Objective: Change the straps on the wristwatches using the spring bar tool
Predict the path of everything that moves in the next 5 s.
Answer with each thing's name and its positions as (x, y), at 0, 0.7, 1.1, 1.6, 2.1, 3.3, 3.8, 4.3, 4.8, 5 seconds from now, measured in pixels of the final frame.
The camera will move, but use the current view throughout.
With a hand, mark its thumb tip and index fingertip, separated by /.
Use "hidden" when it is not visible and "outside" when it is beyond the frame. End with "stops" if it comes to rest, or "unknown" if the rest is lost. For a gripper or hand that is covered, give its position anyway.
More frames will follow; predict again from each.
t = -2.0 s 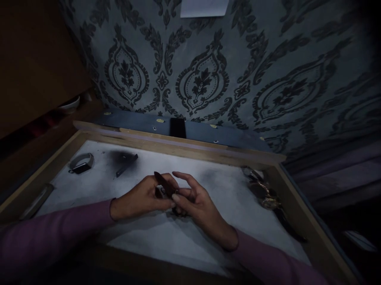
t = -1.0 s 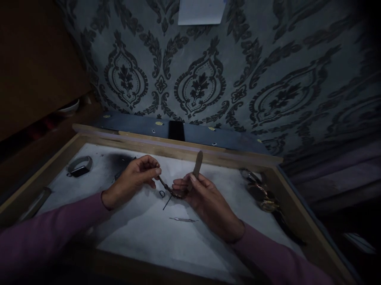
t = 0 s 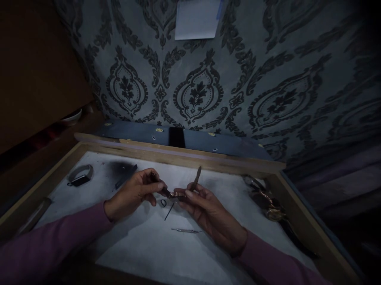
wristwatch with brown leather strap: (179, 194) (180, 195) (178, 197) (179, 198) (183, 202) (174, 198) (175, 195) (174, 195) (173, 194) (171, 193)
brown strap half with buckle: (162, 189) (161, 191) (160, 192) (160, 193) (166, 205) (163, 193) (161, 193) hidden hidden hidden
left hand: (167, 186)/(159, 184) (167, 197)/(165, 186) (166, 196)/(164, 181) (167, 201)/(165, 199) (167, 208)/(174, 213) (160, 192)/(158, 197) (159, 199)/(159, 191) (177, 199)/(174, 197) (177, 195)/(169, 197) (177, 196)/(168, 198)
right hand: (184, 190)/(188, 188) (185, 187)/(186, 188) (185, 188)/(186, 190) (187, 188)/(191, 190) (190, 191)/(194, 192) (184, 189)/(187, 188) (184, 191)/(189, 187) (183, 191)/(188, 188) (190, 183)/(187, 185) (189, 184)/(186, 185)

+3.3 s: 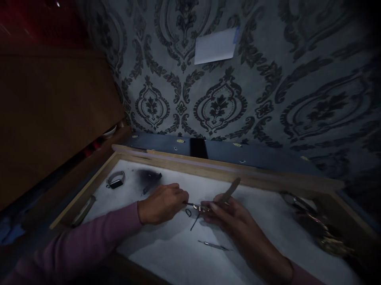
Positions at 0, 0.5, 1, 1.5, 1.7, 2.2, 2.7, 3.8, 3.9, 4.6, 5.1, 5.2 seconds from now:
wristwatch with brown leather strap: (201, 209) (201, 206) (201, 206) (199, 204) (197, 204) (193, 198) (192, 199) (194, 208) (195, 215) stops
silver spring bar tool: (214, 245) (214, 245) (214, 245) (214, 245) (214, 245) (214, 245) hidden (217, 212) (218, 209) (216, 211) stops
left hand: (186, 202)/(183, 206) (185, 208)/(184, 201) (204, 211)/(200, 208) (204, 207)/(194, 208) (203, 207)/(194, 209) (198, 202)/(193, 205) (198, 203)/(191, 207) (197, 213)/(190, 218) (195, 219)/(191, 223) (198, 219)/(189, 223) stops
right hand: (211, 200)/(214, 201) (210, 202)/(216, 200) (209, 203)/(214, 200) (217, 195)/(213, 197) (216, 196)/(212, 197) (207, 212)/(210, 217) (208, 243)/(211, 252) (214, 213)/(211, 207) (216, 211)/(212, 210) (216, 210)/(213, 218) stops

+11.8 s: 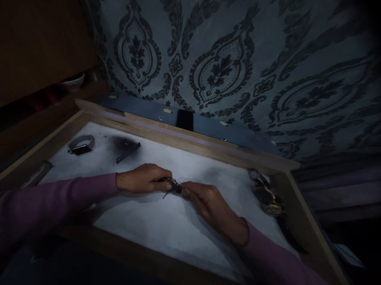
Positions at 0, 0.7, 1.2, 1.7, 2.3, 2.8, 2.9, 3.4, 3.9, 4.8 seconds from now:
right hand: (184, 189)/(181, 199) (183, 188)/(183, 199) (186, 192)/(187, 205) (182, 188)/(186, 203) (188, 194)/(183, 205) (181, 188)/(184, 203) (181, 187)/(185, 203) (182, 188)/(189, 205) (181, 191)/(183, 205) (180, 189)/(185, 206)

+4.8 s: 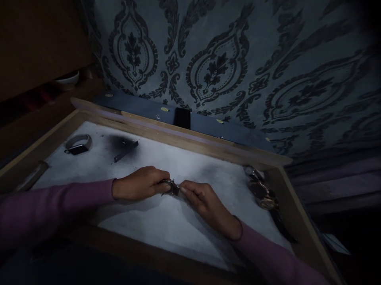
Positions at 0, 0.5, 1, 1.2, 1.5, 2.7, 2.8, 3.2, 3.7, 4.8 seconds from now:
right hand: (179, 187)/(183, 202) (181, 187)/(180, 201) (182, 187)/(180, 198) (183, 188)/(179, 199) (184, 188)/(177, 196) (183, 187)/(181, 199) (183, 187)/(181, 199) (183, 187)/(180, 197) (184, 187)/(179, 195) (185, 186)/(187, 200)

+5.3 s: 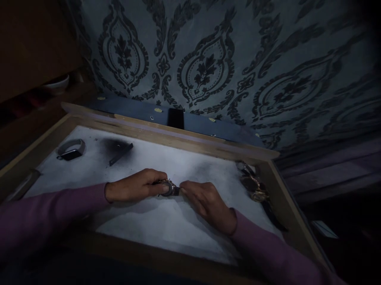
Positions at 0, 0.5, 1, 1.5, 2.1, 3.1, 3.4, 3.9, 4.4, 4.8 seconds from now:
wristwatch with brown leather strap: (168, 188) (167, 189) (166, 191) (168, 190) (169, 187) (171, 181) (170, 181) (172, 184) (178, 179) (180, 179)
silver spring bar tool: hidden hidden hidden hidden hidden hidden (183, 180) (188, 182) (196, 177) (199, 176)
left hand: (175, 189)/(162, 195) (172, 190)/(163, 197) (173, 191)/(162, 197) (171, 189)/(163, 196) (176, 184)/(167, 192) (170, 159)/(169, 182) (170, 160)/(167, 185) (170, 163)/(169, 187) (170, 165)/(170, 173) (166, 153)/(167, 166)
right hand: (182, 189)/(182, 200) (178, 189)/(181, 202) (181, 191)/(181, 203) (178, 189)/(182, 202) (181, 182)/(184, 196) (185, 176)/(186, 188) (183, 178)/(184, 190) (177, 184)/(178, 194) (184, 176)/(190, 190) (185, 176)/(185, 188)

